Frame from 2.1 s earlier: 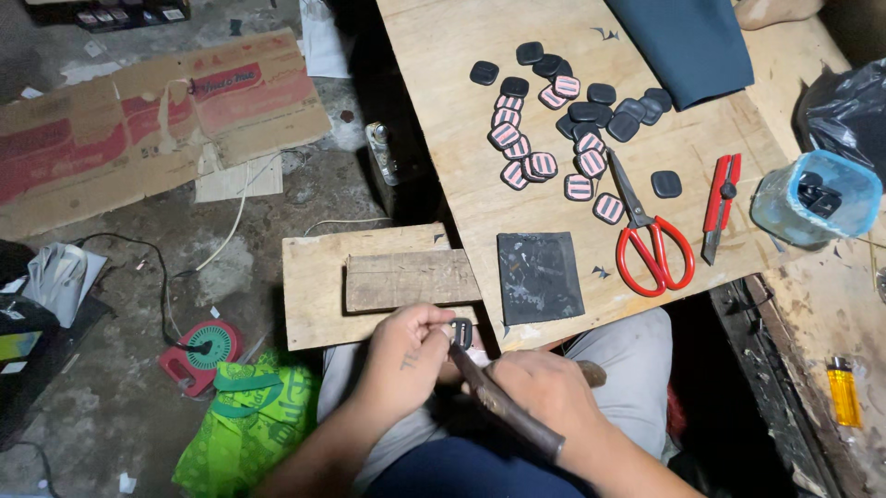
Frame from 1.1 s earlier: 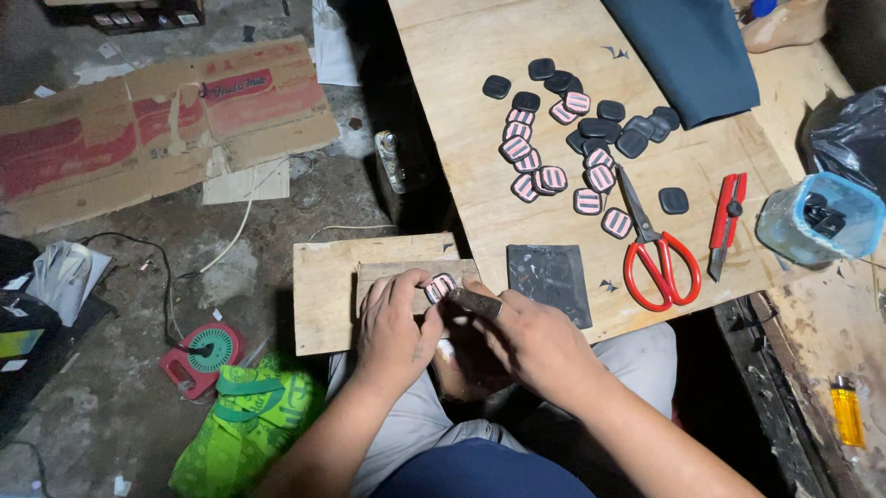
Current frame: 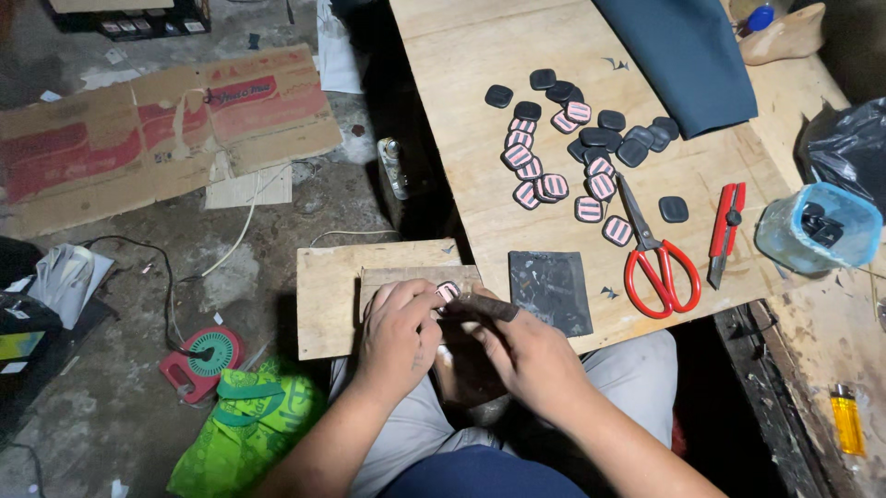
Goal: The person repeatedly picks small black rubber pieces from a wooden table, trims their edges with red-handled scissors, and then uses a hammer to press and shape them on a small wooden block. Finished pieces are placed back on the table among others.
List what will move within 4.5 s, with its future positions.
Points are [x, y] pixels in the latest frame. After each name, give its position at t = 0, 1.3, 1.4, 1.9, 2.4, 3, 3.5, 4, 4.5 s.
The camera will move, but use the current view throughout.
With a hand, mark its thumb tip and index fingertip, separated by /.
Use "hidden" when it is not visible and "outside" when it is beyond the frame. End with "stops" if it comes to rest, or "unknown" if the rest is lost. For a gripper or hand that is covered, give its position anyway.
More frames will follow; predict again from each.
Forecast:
hammer with wooden handle: [491, 318] [496, 299] [513, 281] [600, 296] [605, 291] stops
black rubber piece with pink stripes: [446, 295] [448, 303] [448, 305] [491, 325] [791, 247] hidden hidden hidden hidden
black rubber piece with pink stripes: [601, 187] [601, 187] [601, 187] [601, 187] [601, 187] [601, 187] [577, 227] [550, 275] [492, 315]
left hand: [429, 320]/[440, 300] [443, 329]/[446, 313] [446, 331]/[445, 321] [477, 322]/[478, 321] [486, 296]/[480, 279] [483, 274]/[476, 266] [474, 277]/[466, 269] [505, 284]/[505, 270] [524, 318]/[518, 300]
right hand: [480, 339]/[474, 300] [488, 311]/[488, 269] [520, 306]/[522, 257] [546, 320]/[552, 292] [809, 246]/[806, 237] [667, 207]/[675, 197] [638, 183]/[642, 174] [619, 273]/[609, 264] [676, 282]/[711, 258]

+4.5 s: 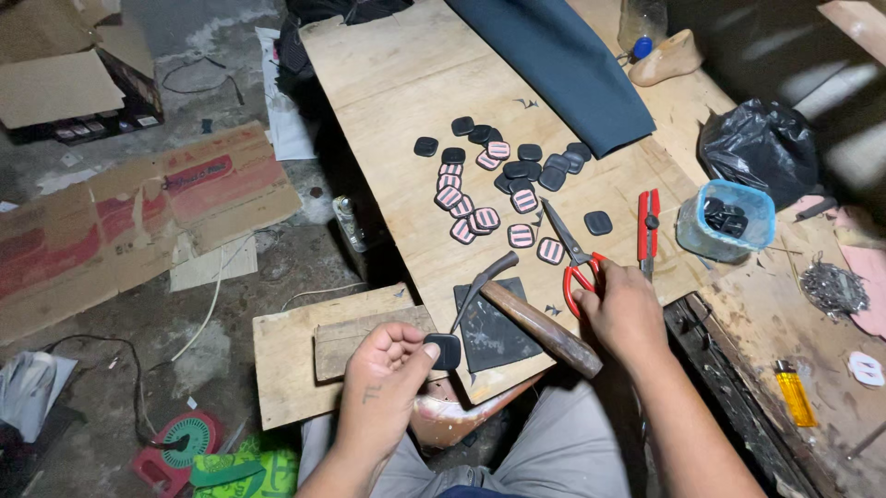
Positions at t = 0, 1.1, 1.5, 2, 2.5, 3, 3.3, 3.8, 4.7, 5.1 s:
red-handled scissors: [581, 261] [484, 404] [485, 408] [481, 412] [481, 417] [487, 414] [488, 416] [475, 412] stops
black rubber piece with pink stripes: [442, 351] [414, 335] [416, 337] [415, 340] [409, 333] [412, 346] [413, 347] [412, 352] [404, 342] [405, 347]
left hand: [431, 350]/[426, 334] [387, 329]/[395, 316] [392, 330]/[398, 319] [390, 333]/[398, 322] [388, 339]/[389, 317] [380, 332]/[387, 340] [380, 335]/[392, 348] [377, 335]/[392, 346] [378, 347]/[387, 326] [383, 351]/[392, 333]
right hand: [578, 292]/[603, 266] [492, 419]/[468, 427] [481, 426]/[470, 425] [479, 434]/[478, 432] [478, 438]/[461, 438] [477, 441]/[475, 434] [475, 442]/[470, 430] [461, 444]/[467, 425] [468, 439]/[481, 409] [460, 442]/[481, 425]

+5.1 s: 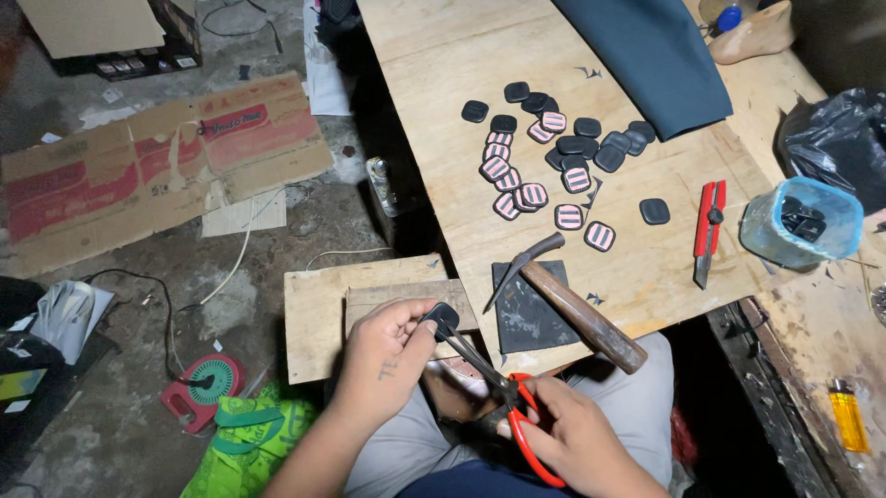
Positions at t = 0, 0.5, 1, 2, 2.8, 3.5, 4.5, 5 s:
black rubber piece with pink stripes: [440, 321] [438, 322] [437, 325] [410, 307] [444, 321] [450, 322] [430, 318] [441, 326]
left hand: [435, 328]/[445, 309] [429, 328]/[439, 311] [428, 327]/[437, 315] [408, 317]/[416, 299] [428, 318]/[430, 319] [436, 325]/[437, 321] [424, 326]/[424, 296] [437, 336]/[439, 312]
right hand: [505, 430]/[527, 415] [500, 425]/[514, 404] [503, 422]/[513, 396] [507, 456]/[511, 411] [523, 434]/[498, 423] [540, 409]/[508, 431] [514, 440]/[512, 433] [504, 443]/[506, 421]

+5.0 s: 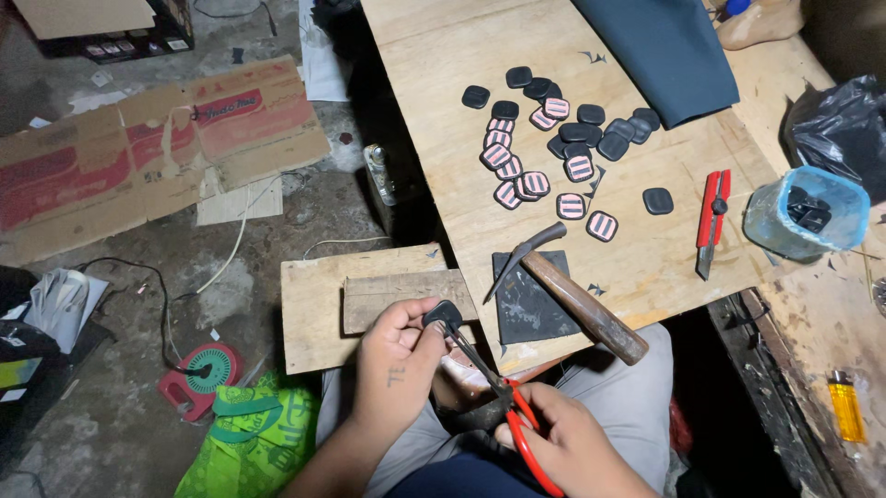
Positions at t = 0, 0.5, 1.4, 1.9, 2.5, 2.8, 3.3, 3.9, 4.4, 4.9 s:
hammer with wooden handle: [568, 293] [568, 293] [568, 293] [568, 293] [568, 293] [568, 293] [579, 304] [578, 410] [563, 423] [564, 425]
red-handled scissors: [504, 391] [504, 392] [500, 389] [502, 387] [503, 390] [586, 304] [642, 245] stops
black rubber piece with pink stripes: [443, 318] [441, 318] [438, 313] [444, 311] [445, 313] [418, 309] [428, 320] [461, 330] [481, 344] [494, 379]
left hand: [439, 329]/[440, 304] [436, 326]/[437, 307] [433, 320]/[430, 309] [436, 319]/[434, 317] [437, 321]/[433, 318] [421, 319]/[416, 292] [424, 329]/[428, 308] [447, 334]/[448, 320] [469, 357]/[472, 348] [477, 380]/[480, 375]
right hand: [506, 437]/[509, 414] [503, 431]/[507, 415] [503, 426]/[514, 398] [500, 424]/[508, 403] [505, 425]/[507, 412] [599, 340]/[633, 317] [599, 301]/[618, 284] [550, 410]/[551, 366] [508, 423]/[508, 389] [518, 425]/[531, 406]

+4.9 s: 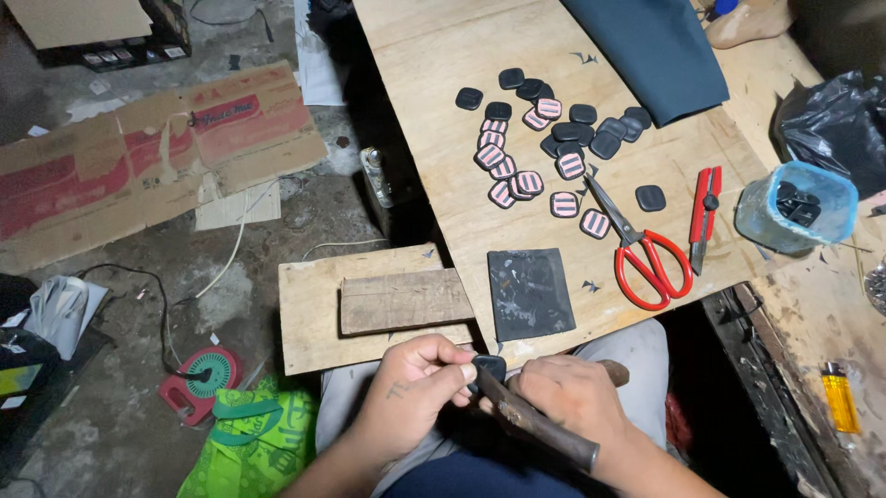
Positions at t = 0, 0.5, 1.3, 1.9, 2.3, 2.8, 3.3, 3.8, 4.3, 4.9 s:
hammer with wooden handle: [547, 408] [555, 377] [539, 404] [545, 401] [529, 396] [463, 326] [403, 312] [397, 302] [395, 304] [441, 336]
black rubber piece with pink stripes: [486, 372] [475, 338] [468, 346] [483, 372] [454, 339] [402, 308] [387, 306] stops
left hand: [470, 373]/[472, 369] [463, 350]/[461, 342] [462, 353]/[464, 339] [467, 368]/[469, 361] [443, 344]/[444, 334] [389, 333]/[385, 303] [389, 325]/[371, 288] [387, 325]/[369, 289] [387, 325]/[367, 282] [373, 310]/[377, 294]
right hand: [508, 415]/[521, 396] [512, 364]/[524, 348] [491, 394]/[506, 375] [491, 404]/[509, 397] [486, 396]/[508, 389] [472, 348]/[467, 314] [433, 337]/[412, 291] [428, 327]/[411, 280] [412, 329]/[410, 304] [470, 360]/[477, 332]

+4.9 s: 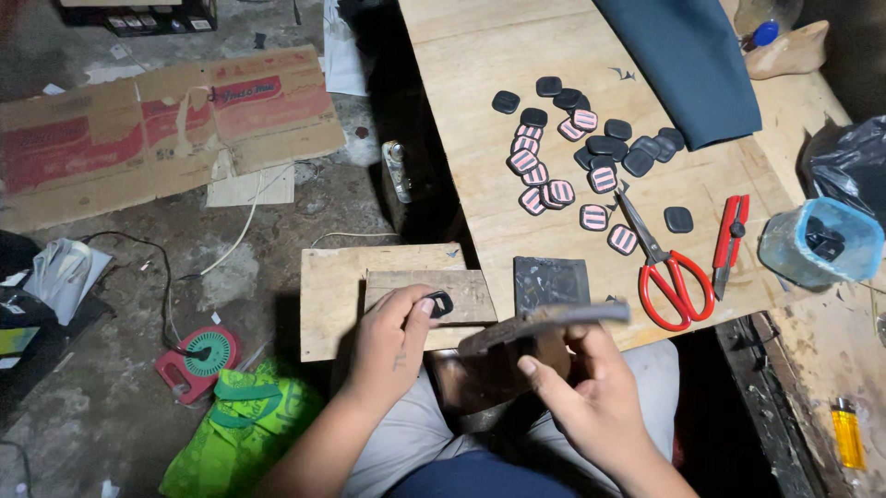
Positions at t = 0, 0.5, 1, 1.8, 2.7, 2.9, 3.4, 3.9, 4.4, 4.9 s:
hammer with wooden handle: [543, 339] [543, 404] [554, 399] [559, 406] [565, 411] [562, 416] [559, 408] [544, 319] [488, 310] [490, 304]
black rubber piece with pink stripes: [438, 304] [462, 334] [497, 361] [509, 364] [491, 359] [482, 353] [503, 361] [456, 301] [446, 292] [444, 293]
left hand: [429, 305]/[433, 289] [464, 335]/[470, 320] [480, 361]/[493, 346] [484, 363]/[510, 351] [495, 370]/[505, 358] [481, 356]/[493, 346] [483, 362]/[503, 348] [441, 322]/[448, 304] [438, 318]/[439, 303] [437, 318]/[435, 311]
right hand: [531, 364]/[539, 337] [516, 412]/[519, 379] [523, 409]/[532, 391] [525, 409]/[534, 401] [523, 417]/[530, 396] [523, 417]/[527, 403] [515, 404]/[527, 389] [539, 349]/[542, 314] [482, 331]/[465, 283] [482, 327]/[471, 286]

